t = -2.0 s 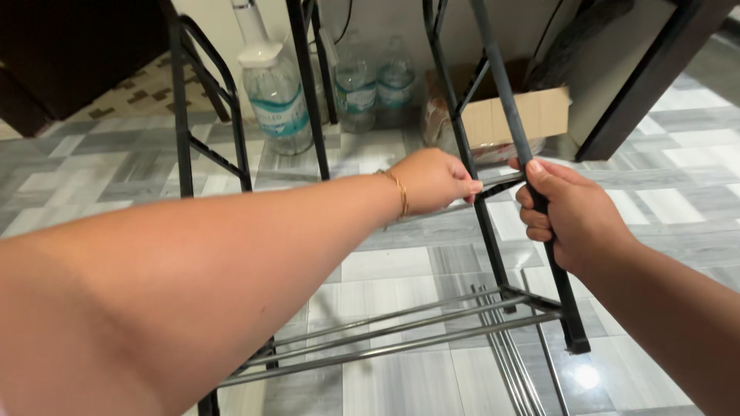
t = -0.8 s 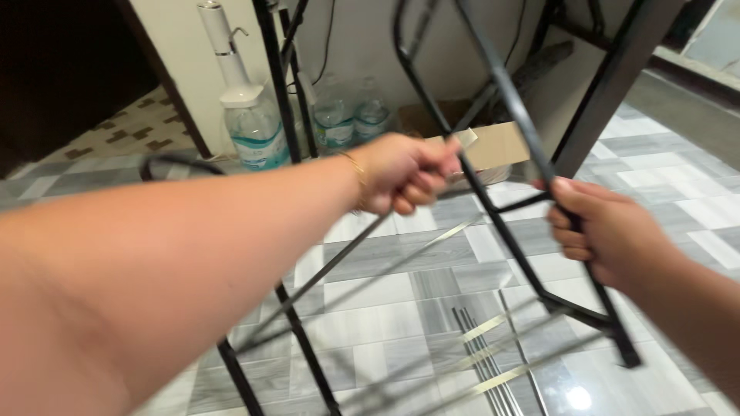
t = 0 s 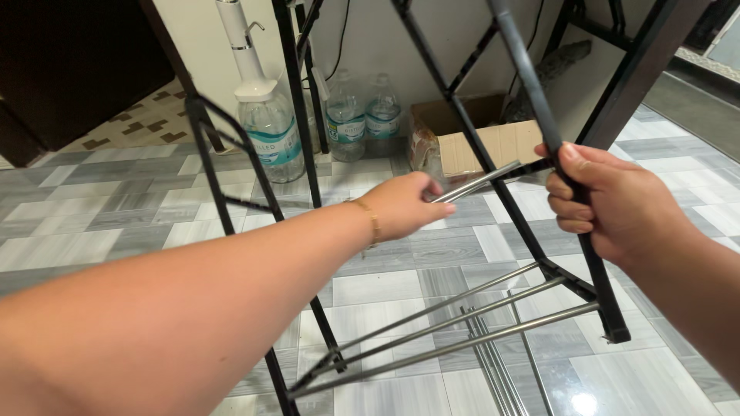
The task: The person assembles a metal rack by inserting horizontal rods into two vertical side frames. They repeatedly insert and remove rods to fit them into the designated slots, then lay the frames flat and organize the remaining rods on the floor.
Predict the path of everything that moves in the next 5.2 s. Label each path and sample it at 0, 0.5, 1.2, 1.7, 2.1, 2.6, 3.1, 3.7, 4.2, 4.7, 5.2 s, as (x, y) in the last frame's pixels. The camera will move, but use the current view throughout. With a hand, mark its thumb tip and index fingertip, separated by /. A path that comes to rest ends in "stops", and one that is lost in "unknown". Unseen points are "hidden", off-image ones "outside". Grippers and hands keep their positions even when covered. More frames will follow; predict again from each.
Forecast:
black metal side frame: (272, 248) (262, 238) (260, 233) (249, 223) (231, 207) (222, 195) (243, 199) (257, 209) (272, 208) (263, 201) (268, 202)
black metal side frame: (526, 170) (552, 164) (558, 169) (553, 173) (526, 190) (521, 186) (569, 196) (582, 224) (598, 268) (547, 213) (554, 222)
silver metal rod: (399, 214) (405, 198) (415, 196) (414, 179) (415, 180) (417, 201) (429, 230) (435, 254) (458, 286) (463, 244) (448, 249)
silver metal rod: (382, 233) (399, 210) (393, 213) (387, 212) (367, 205) (358, 199) (368, 201) (389, 218) (407, 226) (383, 209) (384, 214)
silver metal rod: (445, 350) (442, 333) (443, 333) (436, 332) (402, 334) (379, 339) (384, 357) (390, 385) (362, 394) (383, 357) (387, 365)
left hand: (453, 212)/(436, 195) (209, 163)/(198, 180) (239, 166)/(252, 180) (217, 142)/(237, 164) (192, 117)/(218, 147) (185, 115)/(214, 150) (197, 113)/(231, 161) (210, 120)/(241, 175) (231, 123)/(255, 179) (236, 112)/(261, 168) (241, 111)/(264, 171)
right hand: (567, 151)/(543, 156) (614, 141)/(585, 146) (630, 144)/(600, 150) (613, 151)/(586, 154) (584, 178)/(560, 184) (600, 187)/(609, 176) (430, 228)/(423, 201) (415, 265)/(422, 256) (426, 264)/(435, 299) (419, 259)/(430, 236) (420, 250)/(436, 275)

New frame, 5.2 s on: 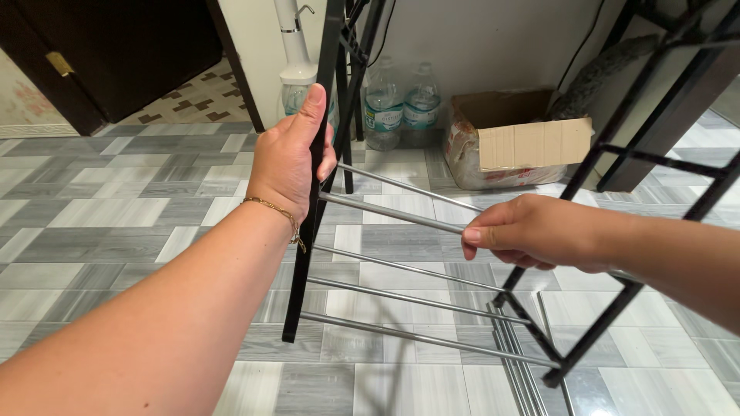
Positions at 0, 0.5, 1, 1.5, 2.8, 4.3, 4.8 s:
black metal side frame: (324, 173) (337, 174) (323, 170) (306, 168) (343, 167) hidden hidden
black metal side frame: (613, 214) (656, 269) (601, 198) (617, 200) (594, 206) hidden hidden
silver metal rod: (491, 237) (517, 268) (495, 228) (519, 251) (585, 303) outside outside
silver metal rod: (434, 195) (459, 204) (430, 190) (429, 189) (449, 173) hidden hidden
silver metal rod: (425, 340) (434, 359) (424, 327) (410, 327) (452, 296) hidden hidden
left hand: (311, 83)/(322, 144) (321, 85)/(328, 145) (314, 80)/(322, 141) (289, 76)/(301, 138) (331, 84)/(341, 128) unknown
right hand: (464, 235)/(476, 262) (475, 240)/(478, 276) (460, 235)/(462, 216) (489, 251)/(494, 262) (566, 289)/(553, 292) outside outside

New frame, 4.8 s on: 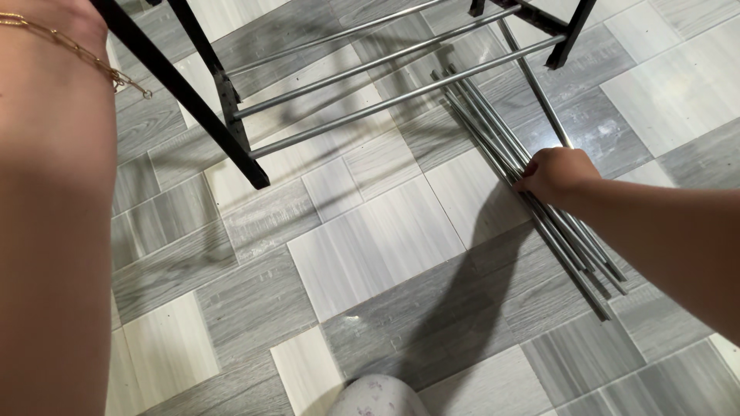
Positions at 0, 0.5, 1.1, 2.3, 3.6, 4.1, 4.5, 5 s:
black metal side frame: hidden (198, 79) outside hidden hidden hidden hidden hidden
black metal side frame: hidden (539, 15) outside hidden hidden hidden hidden hidden
silver metal rod: hidden (413, 98) (366, 129) hidden hidden outside outside outside
right hand: (514, 188)/(530, 179) (523, 186)/(541, 178) (517, 160)/(537, 150) outside outside outside outside outside

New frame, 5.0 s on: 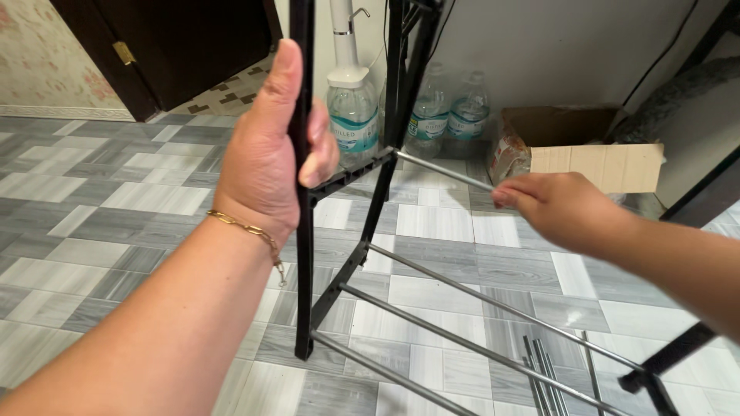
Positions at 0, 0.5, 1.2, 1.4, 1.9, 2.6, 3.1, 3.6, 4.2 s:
black metal side frame: (353, 173) (355, 184) (368, 195) (368, 201) (358, 214) (343, 229) (340, 223) (337, 213) (300, 187)
black metal side frame: (682, 344) (677, 352) (659, 367) (692, 377) outside (713, 359) (712, 360) (730, 352) (716, 210)
silver metal rod: (543, 206) (556, 253) (538, 221) (533, 217) (536, 225) (528, 231) (522, 231) (522, 214) (547, 246)
silver metal rod: (422, 391) (405, 397) (405, 404) (392, 405) hidden hidden hidden hidden (474, 393)
left hand: (278, 34)/(306, 134) (298, 53)/(317, 152) (356, 61)/(390, 149) (335, 64)/(375, 117) (390, 116)/(404, 143) (376, 86)/(375, 147) (375, 77)/(373, 139) (366, 67)/(364, 131) (314, 36)/(320, 103)
right hand: (492, 197)/(498, 201) (499, 205)/(493, 233) (452, 194)/(452, 192) (450, 200)/(450, 201) (446, 211)/(445, 217) (437, 211)/(458, 233) (435, 208)/(445, 218) (430, 204)/(436, 212) (475, 214)/(483, 237)

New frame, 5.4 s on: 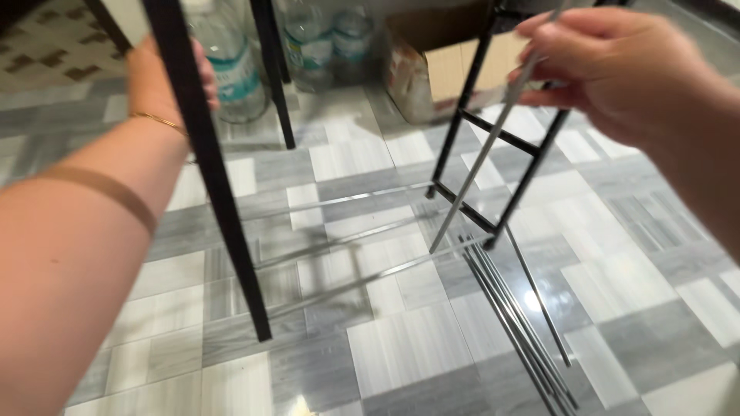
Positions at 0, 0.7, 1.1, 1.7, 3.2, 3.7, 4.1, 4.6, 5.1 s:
black metal side frame: (202, 144) (201, 178) (211, 188) (229, 189) (255, 194) (258, 175) (255, 171) (272, 156) (269, 156)
black metal side frame: (503, 133) (439, 134) (437, 167) (431, 180) (471, 167) (486, 150) (564, 172) (576, 131) (515, 172)
silver metal rod: (497, 127) (527, 234) (489, 220) (502, 240) (443, 359) stops
silver metal rod: (376, 277) (359, 256) (378, 240) (381, 240) (414, 267) (406, 289) (427, 314) (472, 284) (446, 233)
left hand: (174, 31)/(188, 59) (164, 88)/(188, 102) (172, 113)/(189, 122) (208, 132)/(218, 141) (220, 107)/(238, 128) (211, 79)/(246, 112) (238, 45)/(254, 100) (255, 69)/(289, 103) (254, 116)/(272, 134)
right hand: (547, 24)/(527, 34) (543, 203)/(537, 205) (505, 277)/(513, 273) (503, 298)/(510, 293) (516, 282)/(525, 272) (495, 215)/(497, 188) (465, 296)/(445, 262) (467, 297)/(483, 291) (446, 244)/(485, 250)

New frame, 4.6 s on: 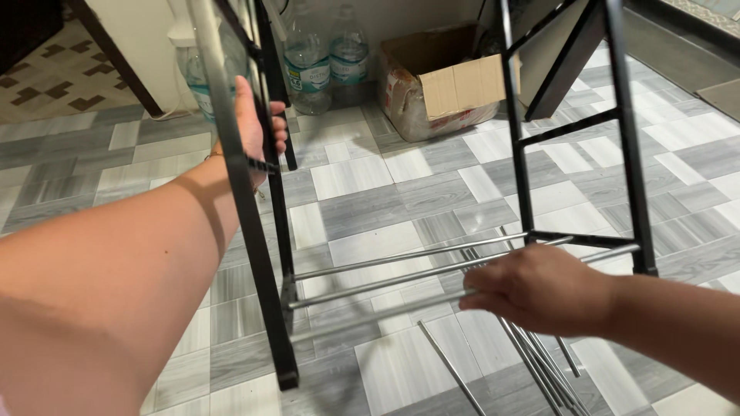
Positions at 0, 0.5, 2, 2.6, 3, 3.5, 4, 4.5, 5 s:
black metal side frame: (259, 168) (256, 168) (271, 257) (276, 265) (256, 280) (260, 286) (259, 288) (229, 273) (261, 271)
black metal side frame: (569, 127) (509, 173) (514, 255) (527, 264) (493, 258) (498, 258) (496, 259) (487, 264) (475, 236)
silver metal rod: (468, 294) (439, 240) (445, 200) (441, 193) (436, 217) (433, 232) (430, 217) (458, 190) (429, 197)
left hand: (237, 79)/(274, 112) (238, 127)/(259, 145) (284, 158)/(297, 172) (265, 137)/(290, 174) (237, 158)/(288, 186) (270, 186)/(289, 196) (267, 175)/(282, 189) (195, 154)/(222, 171) (236, 154)/(257, 173)
right hand: (464, 308)/(481, 300) (438, 252)/(481, 256) (356, 191)/(386, 213) (348, 194)/(377, 196) (341, 198)/(360, 227) (316, 210)/(348, 231) (309, 207)/(333, 216) (366, 163)/(382, 165) (337, 194)/(361, 195)

